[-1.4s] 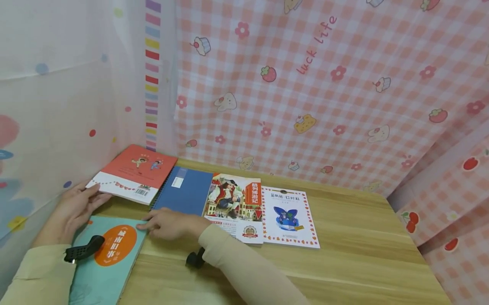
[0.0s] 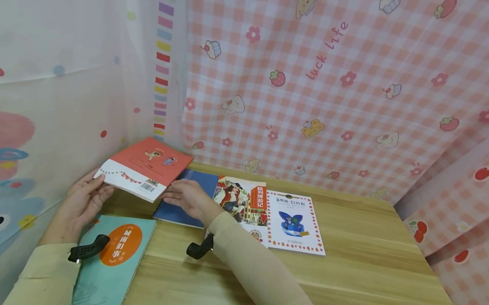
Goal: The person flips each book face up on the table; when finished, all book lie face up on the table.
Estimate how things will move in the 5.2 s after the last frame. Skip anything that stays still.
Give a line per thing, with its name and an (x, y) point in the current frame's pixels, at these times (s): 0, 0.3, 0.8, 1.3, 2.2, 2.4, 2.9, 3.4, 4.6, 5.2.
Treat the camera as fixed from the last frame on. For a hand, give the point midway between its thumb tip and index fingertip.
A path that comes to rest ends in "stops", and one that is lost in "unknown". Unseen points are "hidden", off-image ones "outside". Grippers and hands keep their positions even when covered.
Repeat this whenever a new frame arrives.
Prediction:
red paperback book with white band: (145, 168) (146, 167) (148, 167) (149, 167) (152, 169) (153, 169) (155, 170) (157, 171) (158, 171) (164, 172)
left hand: (111, 169) (112, 169) (112, 170) (112, 169) (114, 170) (115, 171) (116, 171) (118, 173) (117, 173) (127, 176)
right hand: (171, 182) (172, 181) (175, 178) (180, 175) (189, 169) (193, 168) (196, 166) (201, 164) (207, 162) (210, 165)

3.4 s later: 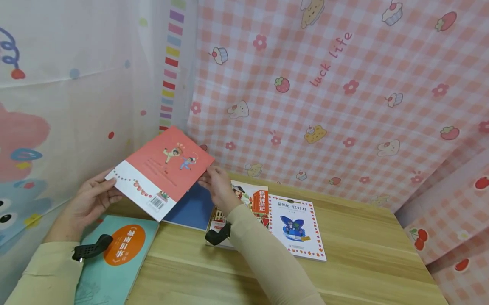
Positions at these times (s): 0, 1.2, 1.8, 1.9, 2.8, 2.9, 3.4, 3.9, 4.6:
red paperback book with white band: (161, 172) (163, 173) (168, 173) (168, 174) (172, 173) (174, 173) (173, 169) (175, 167) (178, 165)
left hand: (124, 173) (123, 173) (134, 176) (133, 177) (133, 176) (134, 175) (143, 186) (157, 201) (161, 199)
right hand: (205, 166) (211, 164) (214, 167) (213, 168) (213, 169) (215, 169) (215, 170) (218, 169) (220, 168)

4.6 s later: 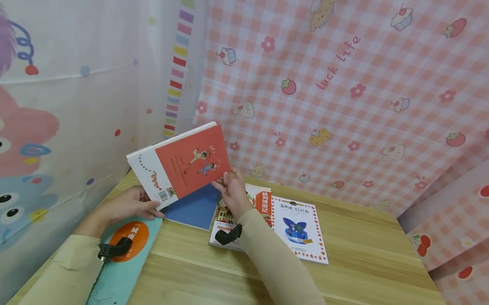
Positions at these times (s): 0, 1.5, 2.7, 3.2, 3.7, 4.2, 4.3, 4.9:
red paperback book with white band: (183, 164) (190, 165) (195, 168) (193, 167) (192, 171) (190, 172) (190, 172) (192, 178)
left hand: (165, 197) (168, 194) (164, 188) (160, 184) (154, 182) (151, 179) (151, 179) (154, 182)
right hand: (225, 168) (227, 160) (233, 149) stops

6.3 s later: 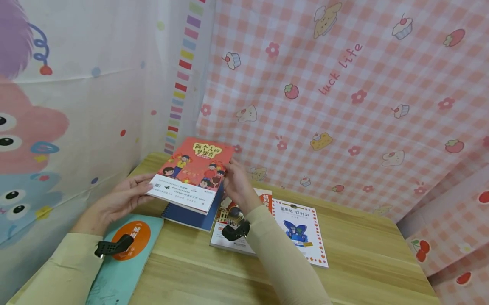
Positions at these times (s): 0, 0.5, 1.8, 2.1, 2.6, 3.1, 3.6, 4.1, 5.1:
red paperback book with white band: (194, 172) (193, 170) (179, 185) (177, 188) (170, 189) (168, 190) (170, 189) (163, 187) (151, 183)
left hand: (161, 178) (157, 178) (151, 192) (148, 194) (141, 196) (141, 197) (147, 194) (140, 190) (124, 187)
right hand: (223, 157) (223, 160) (205, 184) (202, 187) (196, 190) (194, 193) (201, 196) (183, 197) (170, 196)

